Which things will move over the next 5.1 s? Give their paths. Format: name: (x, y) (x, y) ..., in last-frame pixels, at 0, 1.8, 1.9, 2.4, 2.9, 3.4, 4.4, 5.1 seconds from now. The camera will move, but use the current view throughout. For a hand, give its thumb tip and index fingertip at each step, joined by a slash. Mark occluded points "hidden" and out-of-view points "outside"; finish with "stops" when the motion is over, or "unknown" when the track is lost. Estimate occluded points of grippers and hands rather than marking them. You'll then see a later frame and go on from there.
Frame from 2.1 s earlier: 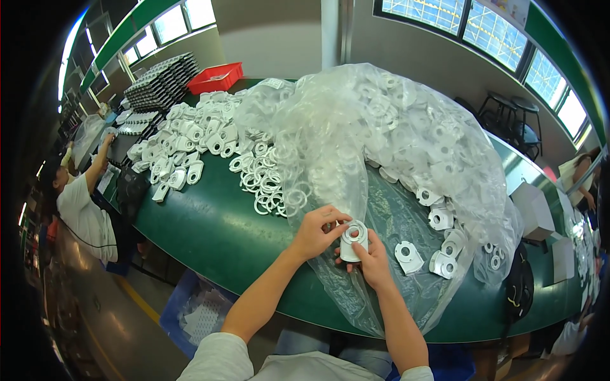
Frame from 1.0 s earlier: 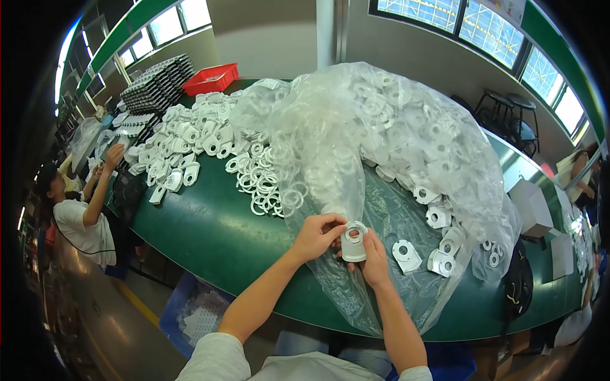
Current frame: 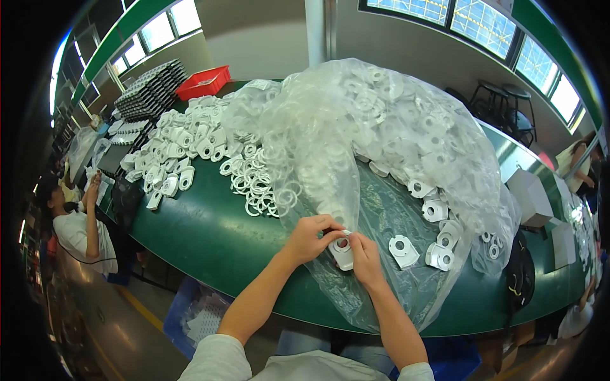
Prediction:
white plastic plate with round hole: (343, 251) (346, 240) (346, 241) (354, 235) (352, 236) (352, 238) (196, 202) hidden
left hand: (339, 234)/(341, 227) (340, 230)/(346, 226) (339, 232)/(344, 228) (348, 240)/(353, 224) (348, 240)/(350, 228) (342, 229)/(348, 228) (198, 216)/(196, 216) (388, 261)/(401, 242)
right hand: (351, 235)/(342, 242) (352, 240)/(350, 234) (353, 238)/(350, 236) (362, 232)/(354, 225) (354, 241)/(351, 228) (355, 237)/(351, 229) (458, 257)/(446, 259) (477, 240)/(481, 234)

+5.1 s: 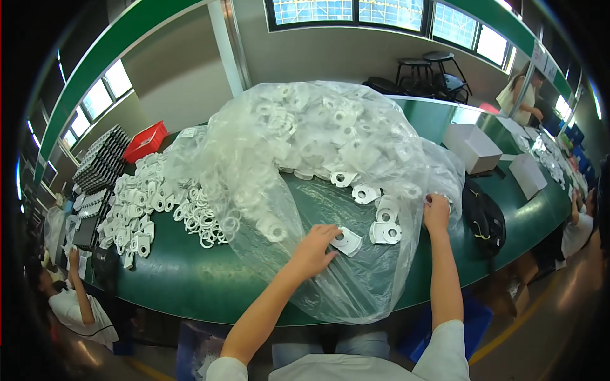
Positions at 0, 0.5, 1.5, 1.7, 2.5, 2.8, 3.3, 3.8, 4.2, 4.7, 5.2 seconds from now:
white plastic plate with round hole: (346, 241) (321, 230) (327, 239) (325, 238) (322, 231) stops
small white plastic ring: hidden (394, 211) (320, 236) (317, 236) (315, 227) stops
white C-shaped plastic hook: hidden hidden hidden (213, 239) (249, 206) (313, 215) (315, 220) stops
left hand: (336, 252)/(341, 231) (315, 232)/(319, 224) (300, 234)/(298, 227) (220, 241)/(219, 234) (241, 204)/(243, 202) (301, 218)/(303, 217) (306, 224)/(306, 223) stops
right hand: (427, 205)/(429, 197) (405, 205)/(401, 200) (325, 238)/(320, 233) (321, 238)/(318, 235) (324, 225)/(317, 226) (332, 216)/(318, 221) (327, 222)/(317, 222) (324, 230)/(318, 222) (324, 229)/(321, 222) (323, 230)/(320, 221) (320, 233)/(316, 223)

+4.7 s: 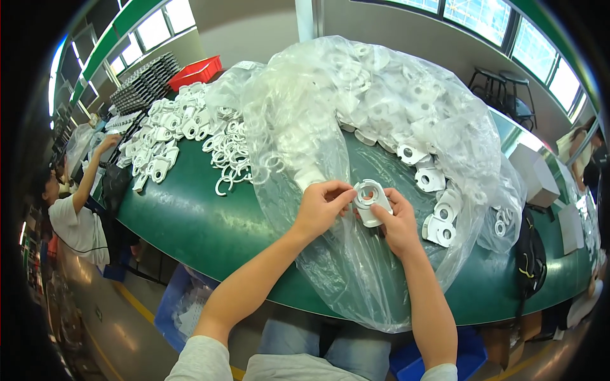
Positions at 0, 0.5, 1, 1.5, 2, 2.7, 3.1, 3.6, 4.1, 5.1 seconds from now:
white plastic plate with round hole: (372, 203) (369, 205) (368, 205) (369, 204) (367, 206) (364, 211) (365, 222) (365, 210) (365, 208) (177, 190)
white C-shaped plastic hook: (368, 189) (366, 191) (365, 190) (366, 191) (362, 192) (361, 195) (362, 203) (361, 196) (361, 196) hidden
left hand: (353, 194)/(354, 191) (352, 192)/(353, 193) (351, 193)/(353, 193) (351, 194)/(354, 193) (350, 193)/(354, 193) (352, 199)/(358, 189) (355, 204)/(356, 201) (358, 205)/(361, 189) (359, 215)/(366, 186) (175, 196)/(167, 192)
right hand: (372, 205)/(372, 194) (369, 208)/(367, 195) (368, 208)/(364, 195) (369, 207)/(365, 194) (367, 208)/(362, 197) (371, 199)/(361, 200) (370, 202)/(364, 215) (376, 198)/(365, 202) (369, 214)/(365, 200) (451, 196)/(446, 198)

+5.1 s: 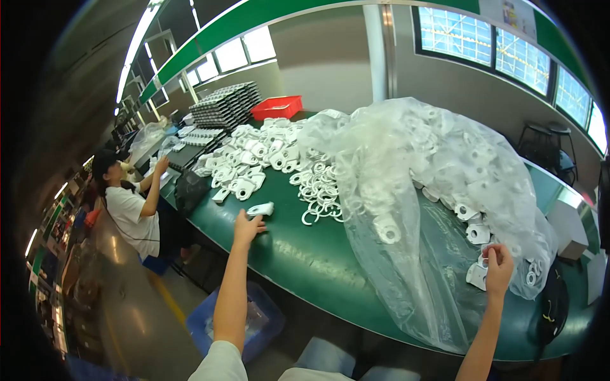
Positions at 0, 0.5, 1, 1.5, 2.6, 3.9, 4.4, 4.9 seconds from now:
white plastic plate with round hole: (260, 210) (249, 199) stops
white plastic plate with round hole: (478, 277) (478, 277) (478, 277) (478, 277) hidden (439, 250) (434, 252) (430, 255)
white C-shaped plastic hook: hidden hidden (311, 214) (297, 210) (481, 258) (413, 250) (425, 239) (432, 243)
small white plastic ring: hidden hidden hidden (522, 275) (507, 279) (444, 242) (438, 243) (433, 246)
left hand: (257, 215)/(250, 209) (324, 227)/(326, 216) (311, 220)/(311, 212) (290, 205)/(289, 201) (472, 259)/(469, 257) (413, 244)/(418, 235) (417, 235)/(417, 234) (425, 244)/(424, 238)
right hand: (492, 247)/(488, 249) (519, 273)/(516, 271) (521, 282)/(526, 279) (521, 277)/(524, 278) (507, 284)/(509, 267) (444, 254)/(442, 241) (436, 260)/(437, 243) (430, 265)/(431, 245)

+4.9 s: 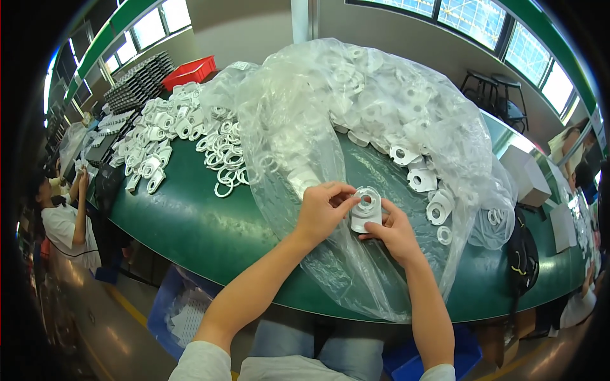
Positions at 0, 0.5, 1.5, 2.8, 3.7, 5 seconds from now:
white plastic plate with round hole: (366, 210) (365, 213) (370, 216) (370, 224) (372, 218) (368, 215)
white C-shaped plastic hook: (365, 197) (365, 200) (370, 202) (368, 209) (372, 205) (369, 203)
left hand: (356, 199)/(355, 192) (355, 199)/(352, 191) (356, 205)/(360, 203) (360, 210)/(366, 202) (360, 207)/(365, 203) (358, 213)/(364, 200)
right hand: (366, 223)/(365, 199) (364, 218)/(363, 202) (374, 209)/(366, 204) (377, 208)/(364, 216) (386, 203)/(370, 214) (377, 210)/(367, 209)

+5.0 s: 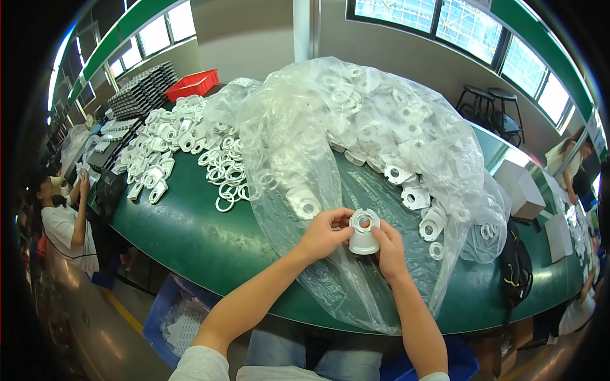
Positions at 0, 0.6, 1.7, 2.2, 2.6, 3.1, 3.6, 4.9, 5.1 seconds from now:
white plastic plate with round hole: (363, 231) (365, 235) (375, 243) (371, 228) (366, 237) (311, 223) (183, 165) hidden hidden
white C-shaped plastic hook: (364, 220) (365, 224) (380, 232) (371, 216) (367, 225) hidden hidden hidden hidden
small white plastic ring: (364, 223) (366, 227) (382, 234) (371, 219) (368, 227) hidden hidden hidden hidden
left hand: (354, 229)/(360, 218) (357, 238)/(362, 224) (367, 239)/(370, 227) (358, 224)/(358, 214) (357, 223)/(362, 220) (289, 212)/(294, 211) (186, 198)/(182, 189) (413, 225)/(400, 219) (419, 228)/(406, 220)
right hand: (372, 228)/(362, 226) (365, 239)/(361, 227) (374, 230)/(377, 225) (385, 222)/(378, 211) (379, 224)/(373, 221) (393, 218)/(380, 223) (390, 220)/(380, 227) (472, 238)/(477, 238) (471, 239)/(474, 240)

